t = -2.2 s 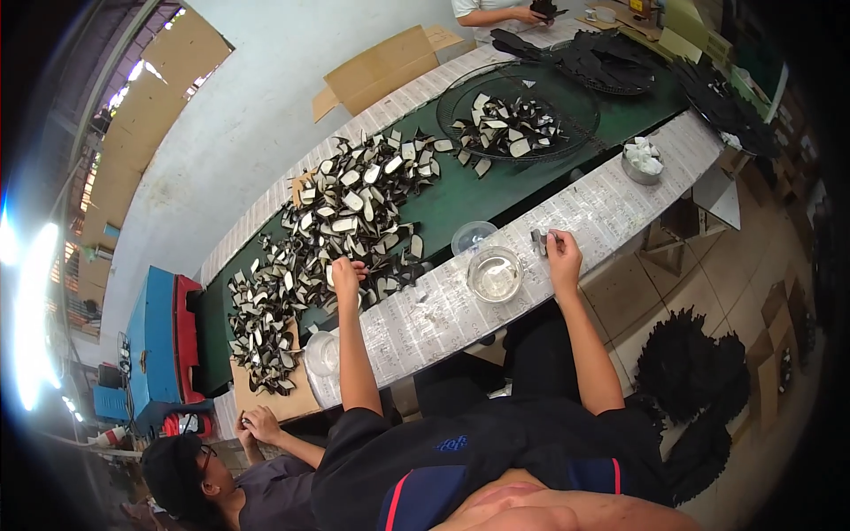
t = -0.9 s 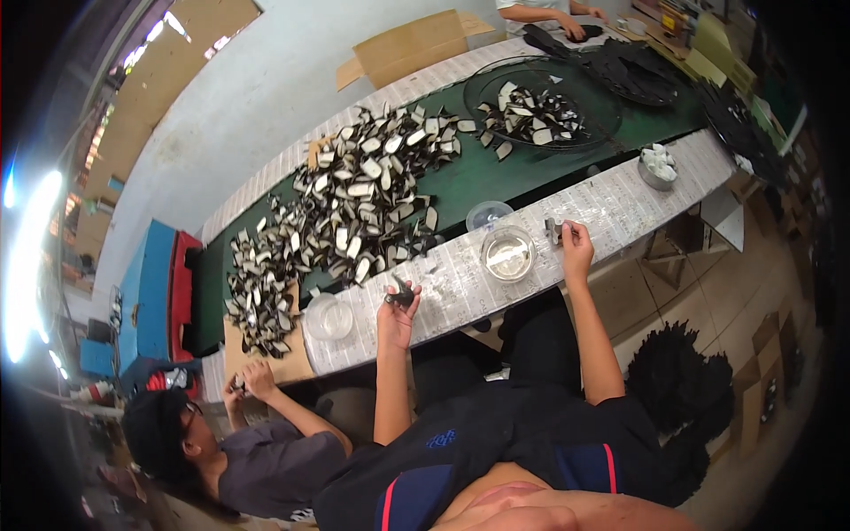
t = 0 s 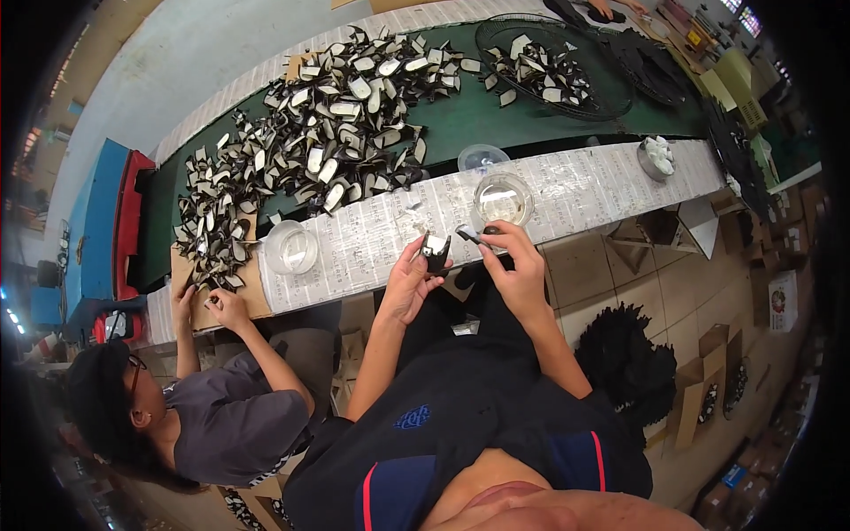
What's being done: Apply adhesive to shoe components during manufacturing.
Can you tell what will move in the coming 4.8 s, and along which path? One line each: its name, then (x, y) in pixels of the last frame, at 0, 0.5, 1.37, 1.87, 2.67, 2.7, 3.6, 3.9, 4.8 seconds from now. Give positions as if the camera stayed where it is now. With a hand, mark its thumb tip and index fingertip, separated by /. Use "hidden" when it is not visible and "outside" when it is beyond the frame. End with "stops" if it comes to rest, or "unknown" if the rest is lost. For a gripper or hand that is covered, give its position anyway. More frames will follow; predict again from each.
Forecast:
small dark adhesive applicator with white tip: (473, 235) (461, 250) (461, 260) (465, 266) (469, 254) (469, 255) (494, 239) (484, 241) (477, 246)
glossy black shoe heel with white inside: (436, 252) (440, 250) (448, 252) (453, 260) stops
left hand: (421, 255)/(429, 238) (433, 257)/(437, 246) (443, 261)/(445, 247) (445, 265)/(450, 252) stops
right hand: (487, 250)/(490, 237) (469, 270)/(466, 257) (465, 281)/(469, 267) (473, 283)/(477, 267) (480, 271)/(482, 258) (479, 272)/(481, 258) (500, 253)/(505, 238) (494, 254)/(495, 235) (486, 260)/(484, 244)

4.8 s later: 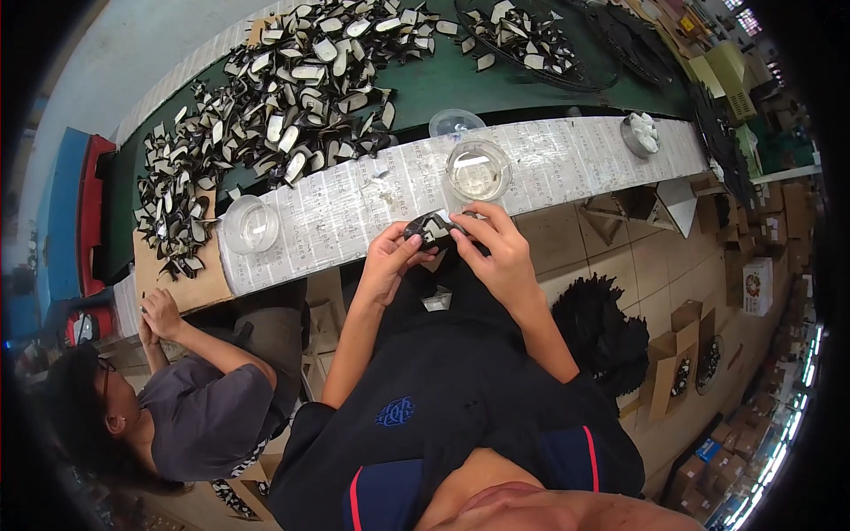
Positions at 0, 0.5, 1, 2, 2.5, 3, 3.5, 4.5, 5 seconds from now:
small dark adhesive applicator with white tip: (450, 220) (449, 221) (447, 223) (446, 226) (454, 221) (444, 227) (471, 209) (541, 142) (532, 144)
glossy black shoe heel with white inside: (428, 230) (427, 228) (425, 228) (427, 227) (427, 225) (423, 225) (429, 220) (357, 243) (351, 252)
left hand: (418, 237)/(424, 230) (421, 237)/(424, 229) (422, 237)/(424, 228) (416, 231)/(423, 228) (415, 227)/(423, 226) (411, 225)/(420, 224) (412, 222)/(423, 220) (352, 244)/(358, 240) (344, 254)/(353, 245)
right hand: (460, 235)/(458, 218) (455, 241)/(453, 221) (450, 243)/(448, 224) (452, 243)/(454, 223) (462, 237)/(464, 219) (450, 245)/(450, 227) (473, 227)/(478, 210) (549, 140)/(546, 137) (544, 140)/(541, 137)

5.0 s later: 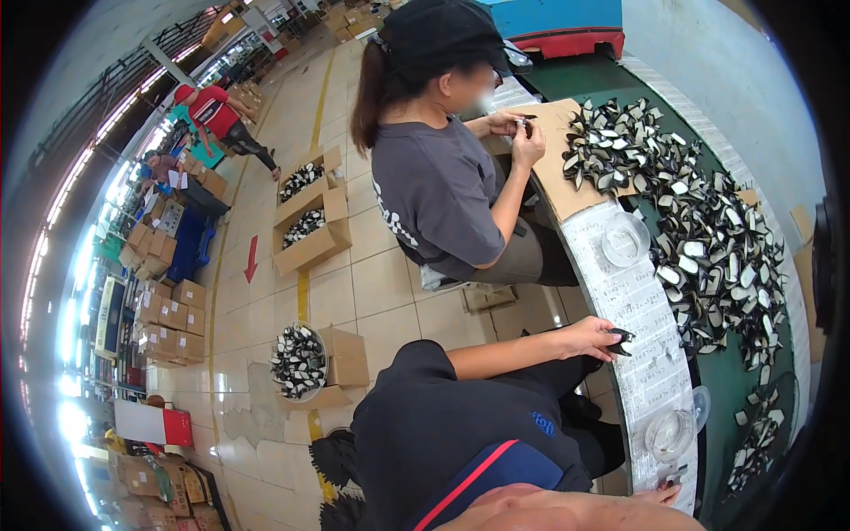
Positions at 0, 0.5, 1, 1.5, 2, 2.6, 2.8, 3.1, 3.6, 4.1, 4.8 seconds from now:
glossy black shoe heel with white inside: (619, 341) (627, 282) (655, 381) (631, 408) (646, 421) (752, 372) hidden hidden hidden hidden hidden
left hand: (620, 336)/(622, 341) (611, 291)/(635, 291) (636, 376)/(670, 377) (611, 406)/(640, 400) (634, 419)/(651, 418) (753, 366)/(751, 371) (787, 385)/(786, 389) (718, 347)/(739, 333) (724, 334)/(733, 329) (719, 344)/(723, 334) (664, 330)/(661, 324)

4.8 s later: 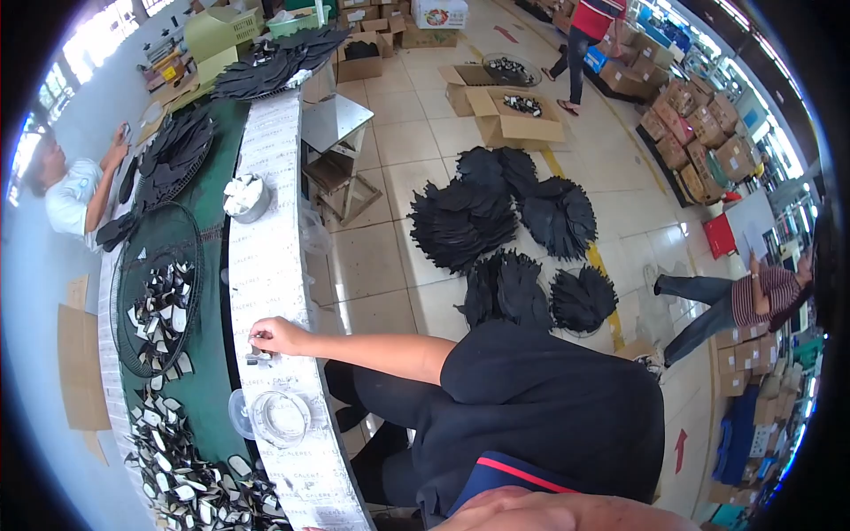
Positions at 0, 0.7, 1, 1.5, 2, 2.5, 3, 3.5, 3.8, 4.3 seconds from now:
small dark adhesive applicator with white tip: (260, 354) (261, 349) (268, 349) (294, 451) (324, 480) (324, 479) (327, 481) (321, 480) (321, 482) (314, 471)
glossy black shoe heel with white inside: hidden (327, 508) (324, 496) (312, 469) (324, 478) stops
left hand: (299, 505)/(299, 502) (330, 517)/(323, 509) (328, 500)/(316, 497) (321, 479)/(312, 471) (326, 486)/(321, 474) (326, 483)/(321, 473) (329, 482)/(324, 472) (330, 481)/(323, 472) (332, 480)/(328, 472) (334, 481)/(331, 475)
right hand: (254, 344)/(257, 345) (254, 336)/(255, 340) (273, 337)/(267, 336) (312, 445)/(297, 446) (344, 473)/(330, 480) (345, 474)/(330, 481) (343, 476)/(328, 478) (334, 471)/(320, 475) (338, 476)/(323, 479) (331, 467)/(316, 469)

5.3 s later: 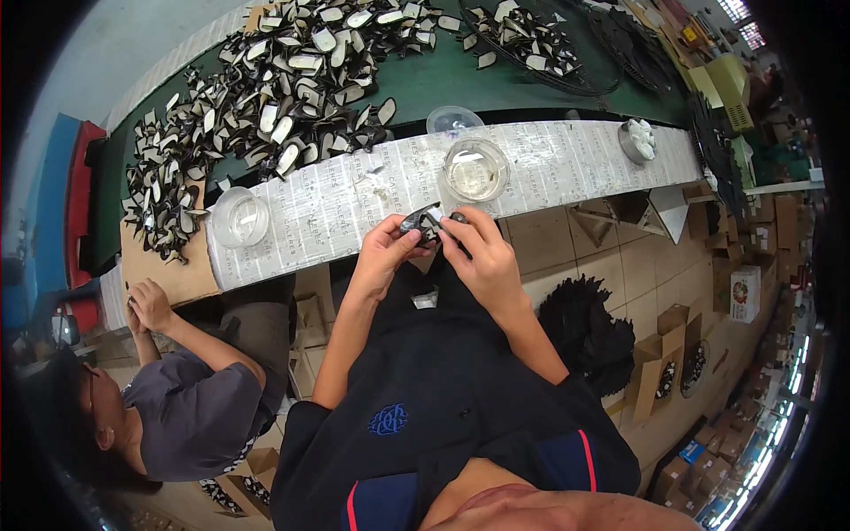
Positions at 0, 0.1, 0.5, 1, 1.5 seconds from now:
small dark adhesive applicator with white tip: (442, 218) (446, 215) (456, 212) (439, 223) (474, 202)
right hand: (447, 239)/(448, 223) (451, 235)/(453, 219) (463, 228)/(468, 214) (443, 241)/(449, 224) (478, 218)/(487, 202)

